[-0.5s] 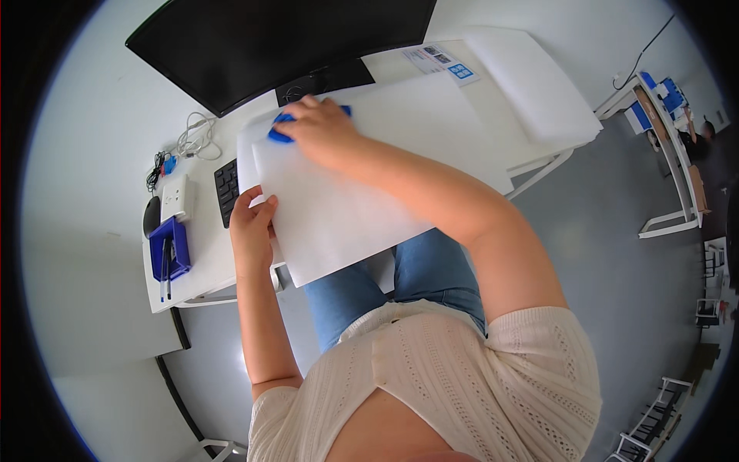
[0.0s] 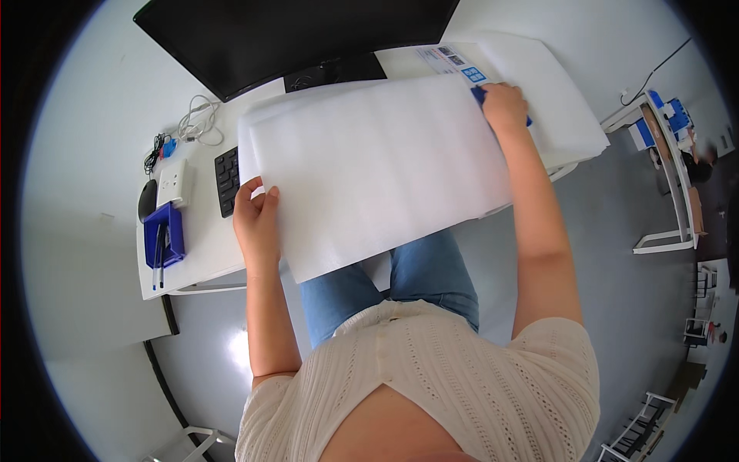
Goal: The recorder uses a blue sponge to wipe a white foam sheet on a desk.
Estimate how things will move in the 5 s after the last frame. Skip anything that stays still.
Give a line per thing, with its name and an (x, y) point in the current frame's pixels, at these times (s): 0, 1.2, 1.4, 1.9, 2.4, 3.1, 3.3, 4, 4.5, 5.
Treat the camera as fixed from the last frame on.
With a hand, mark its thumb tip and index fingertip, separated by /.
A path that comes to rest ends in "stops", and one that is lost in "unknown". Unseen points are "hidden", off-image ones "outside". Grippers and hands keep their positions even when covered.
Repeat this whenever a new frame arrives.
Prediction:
blue cleaning sponge cloth: (494, 104) (417, 112) (412, 131) (511, 151) (453, 105) (347, 151) (410, 113) (561, 122) (618, 125) (452, 182)
white foam sheet: (379, 171) (370, 178) (367, 174) (353, 155) (346, 153) (344, 143) stops
white foam sheet: (547, 95) (547, 95) (547, 95) (547, 95) (547, 95) (547, 95) (547, 95) (547, 95) (573, 44) (294, 139)
left hand: (274, 189)/(262, 181) (266, 192)/(255, 183) (269, 190)/(258, 181) (236, 162)/(230, 149) (237, 172)/(231, 163) (352, 220)/(327, 183) (352, 217)/(330, 182) (347, 225)/(334, 185) (324, 231)/(312, 194) (187, 240)/(229, 205)
right hand: (480, 89)/(475, 81) (442, 132)/(424, 106) (428, 157)/(405, 137) (516, 152)/(513, 130) (452, 108)/(455, 91) (358, 177)/(336, 160) (425, 137)/(407, 116) (539, 130)/(561, 115) (607, 118)/(613, 112) (456, 208)/(443, 201)

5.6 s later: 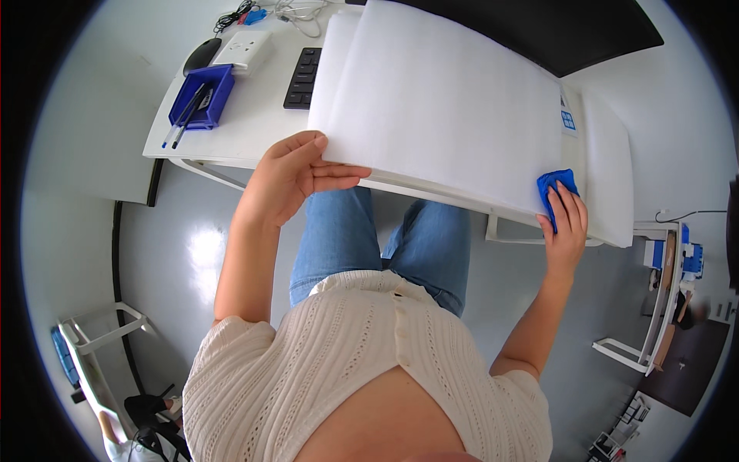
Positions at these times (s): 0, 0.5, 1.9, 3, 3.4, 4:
blue cleaning sponge cloth: (557, 193) (386, 162) (374, 168) (375, 174) (537, 106) (417, 125)
white foam sheet: (450, 113) (468, 131) (446, 143) (442, 158) (440, 167) (449, 166)
left hand: (320, 138)/(340, 142) (326, 184)/(349, 163) (347, 209)/(353, 188) (364, 219)/(366, 202) (372, 212)/(377, 200) (381, 191)/(390, 195)
right hand: (540, 210)/(549, 193) (388, 205)/(383, 173) (363, 205)/(348, 181) (371, 213)/(353, 192) (540, 123)/(532, 98) (451, 157)/(427, 130)

